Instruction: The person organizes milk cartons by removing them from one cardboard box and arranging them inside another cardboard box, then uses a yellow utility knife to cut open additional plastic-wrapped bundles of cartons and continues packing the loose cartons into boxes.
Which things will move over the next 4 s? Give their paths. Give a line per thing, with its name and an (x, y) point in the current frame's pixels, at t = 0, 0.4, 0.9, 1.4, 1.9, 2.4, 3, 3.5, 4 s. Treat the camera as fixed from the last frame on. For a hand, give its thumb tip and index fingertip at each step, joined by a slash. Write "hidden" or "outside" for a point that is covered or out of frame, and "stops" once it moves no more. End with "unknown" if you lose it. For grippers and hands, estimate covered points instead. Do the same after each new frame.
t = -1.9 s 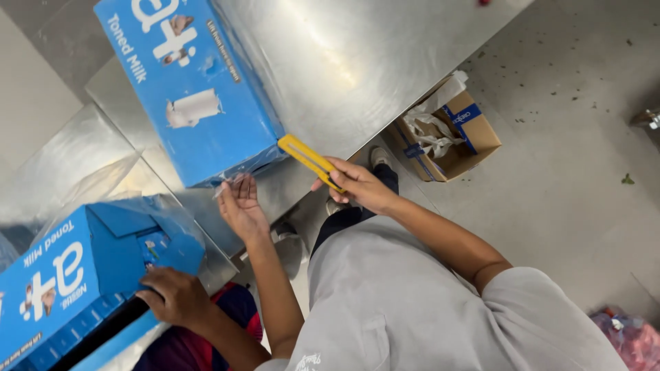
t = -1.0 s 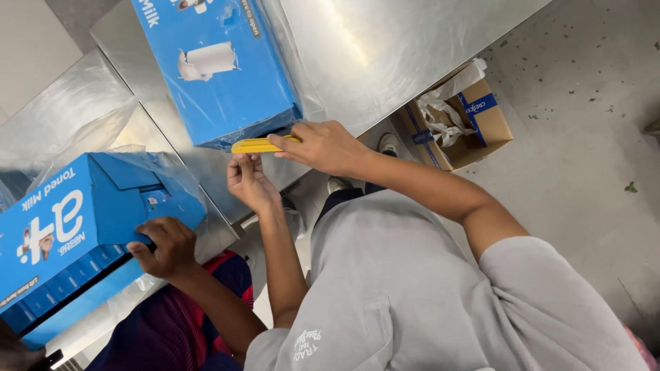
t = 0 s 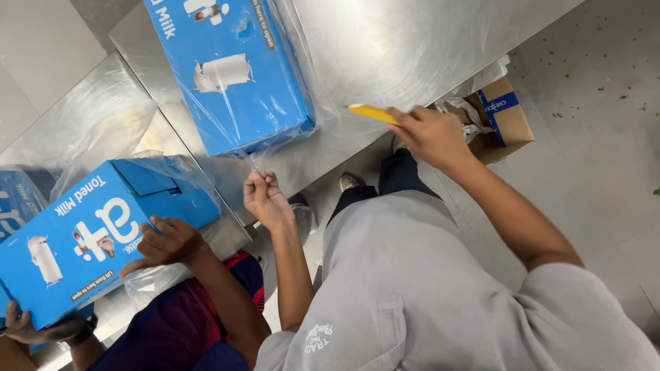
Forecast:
yellow utility knife: (377, 114) (404, 84) (418, 48) outside outside outside outside stops
blue cardboard milk case: (229, 64) (229, 64) (170, 135) (100, 219) (99, 270) (0, 344) (135, 174) (93, 210) (153, 168)
clear plastic wrap: (273, 144) (285, 151) (261, 142) (264, 162) (127, 291) stops
left hand: (253, 175)/(258, 179) (288, 207)/(271, 202) (166, 218)/(162, 217) (273, 196)/(219, 211) (260, 212)/(243, 205) (80, 303)/(63, 306) (176, 238)/(175, 235) (146, 282)/(138, 269) (232, 203)/(198, 255)
right hand: (386, 133)/(383, 114) (407, 104)/(413, 88) (437, 55)/(432, 66) outside outside outside (260, 84)/(263, 29) (269, 52)/(265, 31) (340, 32)/(342, 23)

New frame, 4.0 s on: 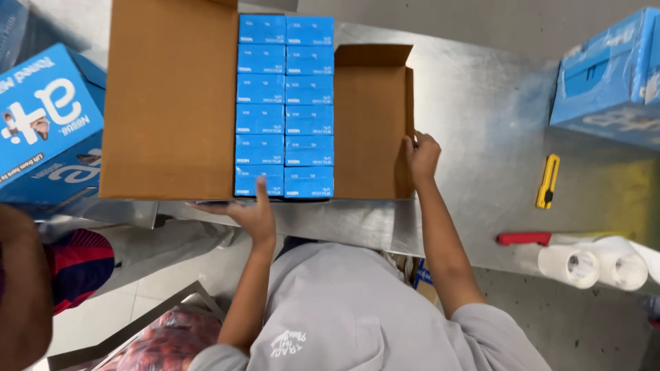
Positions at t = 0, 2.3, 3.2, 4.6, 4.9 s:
blue cardboard milk case: (263, 113) (332, 113) (262, 115) (276, 97) (268, 93)
small blue milk carton: (309, 181) (309, 181) (321, 183) (355, 183) (361, 184)
left hand: (268, 182)/(197, 200) (183, 171)/(173, 172) (221, 174)/(218, 164) (212, 154)/(225, 154) (218, 159)/(221, 155)
right hand: (410, 136)/(414, 132) (559, 152)/(582, 144) (329, 207)/(329, 183) (383, 201)/(384, 172) (391, 196)/(388, 167)

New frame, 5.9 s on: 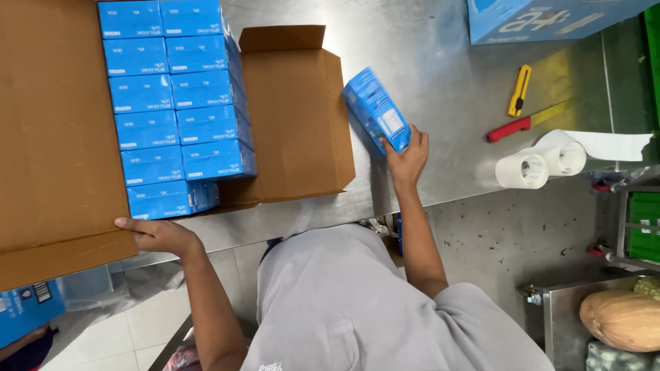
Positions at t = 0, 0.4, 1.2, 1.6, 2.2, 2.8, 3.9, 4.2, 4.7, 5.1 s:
small blue milk carton: (376, 111) (396, 100) (401, 100) (406, 98) (411, 98) (412, 98) (408, 90) (401, 98) (414, 93) (379, 30)
left hand: (121, 222)/(149, 212) (123, 227)/(136, 208) (130, 219)/(163, 209) (139, 215)/(171, 206) (135, 212)/(144, 202) (134, 211)/(145, 201) (128, 217)/(145, 203) (125, 214)/(157, 208) (129, 214)/(149, 199) (141, 213)/(172, 214)
right hand: (382, 141)/(409, 123) (390, 129)/(419, 122) (392, 130)/(422, 127) (396, 131)/(427, 128) (402, 131)/(431, 128) (399, 133)/(432, 130) (436, 106)/(441, 71) (435, 90)/(429, 67) (379, 127)/(422, 99) (369, 80)/(389, 30)

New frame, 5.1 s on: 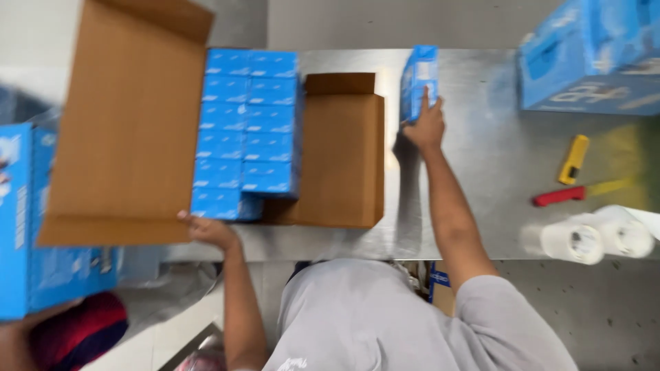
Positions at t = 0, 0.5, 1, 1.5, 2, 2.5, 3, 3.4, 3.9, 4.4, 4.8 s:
blue cardboard milk case: (222, 139) (225, 142) (228, 145) (219, 140) (220, 138) (216, 140) (216, 141) (227, 133) (233, 139) (232, 134) (232, 129)
small blue milk carton: (268, 177) (268, 177) (301, 182) (376, 194) (461, 171) (453, 93) (451, 79) (454, 73) (456, 79) stops
small blue milk carton: (269, 146) (269, 146) (269, 146) (269, 146) (269, 146) (269, 146) (269, 146) (269, 146) (269, 146) (290, 175) (411, 176)
left hand: (182, 214)/(208, 220) (193, 208)/(195, 196) (192, 209)/(194, 197) (180, 213)/(207, 216) (174, 219)/(195, 212) (173, 220)/(192, 210) (175, 217)/(201, 220) (188, 204)/(214, 211) (191, 201)/(197, 194) (192, 198)/(201, 189) (192, 198)/(215, 200)
right hand: (405, 126)/(429, 84) (328, 148)/(337, 121) (312, 198)/(316, 174) (405, 212)/(414, 185) (458, 178)/(469, 177) (460, 97)/(454, 97) (443, 83)/(463, 86) (415, 111)/(457, 77) (272, 161)/(275, 118) (306, 190)/(301, 161) (429, 195)/(450, 170)

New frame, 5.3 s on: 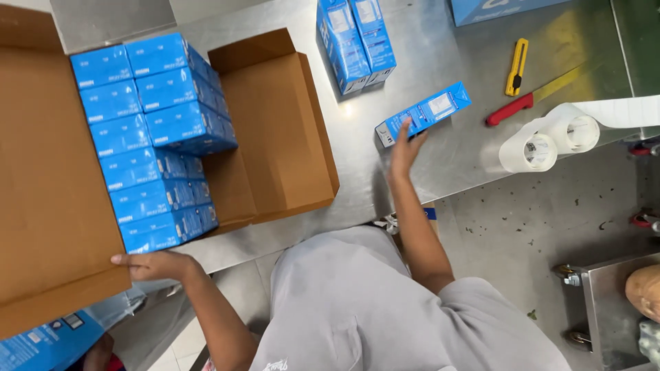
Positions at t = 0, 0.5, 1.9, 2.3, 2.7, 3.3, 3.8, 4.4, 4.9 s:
blue cardboard milk case: (150, 160) (143, 171) (136, 155) (136, 147) (150, 156) (149, 160) (143, 160) (126, 153) (128, 149)
small blue milk carton: (423, 114) (409, 37) (395, 35) stops
small blue milk carton: (177, 125) (177, 125) (198, 125) (322, 141) (442, 109) (427, 33) (416, 24) (419, 31) (419, 31)
small blue milk carton: (167, 89) (167, 89) (167, 89) (167, 89) (167, 89) (167, 89) (167, 89) (167, 89) (195, 119)
left hand: (116, 261)/(144, 248) (112, 267)/(138, 256) (125, 244)/(141, 231) (118, 248)/(154, 242) (114, 263)/(146, 251) (112, 269)/(142, 260) (111, 265)/(138, 248) (113, 239)/(146, 228) (115, 238)/(133, 226)
right hand: (415, 120)/(429, 120) (422, 46)/(421, 38) (213, 142)/(199, 112) (349, 156)/(357, 128) (455, 127)/(464, 131) (437, 47)/(433, 41) (423, 36)/(417, 31) (190, 88)/(182, 31) (218, 134)/(195, 98)

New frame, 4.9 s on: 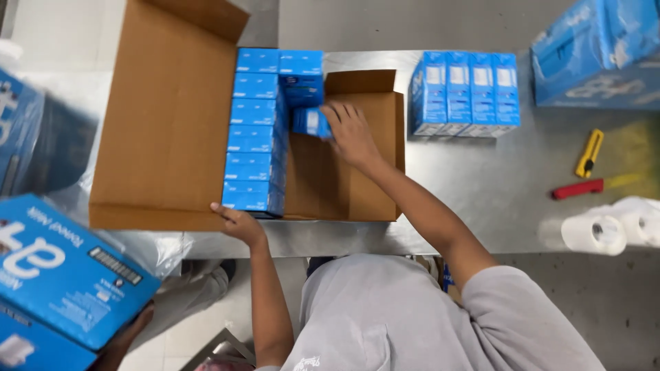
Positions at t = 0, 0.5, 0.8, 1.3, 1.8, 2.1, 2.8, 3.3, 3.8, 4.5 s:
blue cardboard milk case: (247, 134) (255, 141) (257, 147) (251, 150) (245, 153) (241, 140) (244, 140) (255, 138) (264, 144) (248, 141)
small blue milk carton: (311, 123) (477, 187) (513, 182) (531, 137) (529, 98) (540, 82) (538, 87) stops
small blue milk carton: (301, 64) (301, 64) (301, 64) (301, 64) (301, 64) (301, 64) (323, 103) (513, 180) (527, 161) (439, 150)
left hand: (216, 205)/(227, 199) (211, 219)/(235, 225) (207, 224)/(231, 231) unknown
right hand: (327, 139)/(323, 105) (512, 202)/(525, 183) (512, 180)/(525, 197) (544, 140)/(542, 136) (540, 97)/(534, 94) (504, 90)/(524, 69) (336, 128)/(343, 93) (537, 194)/(567, 188) (498, 167)/(539, 169) (426, 169)/(460, 145)

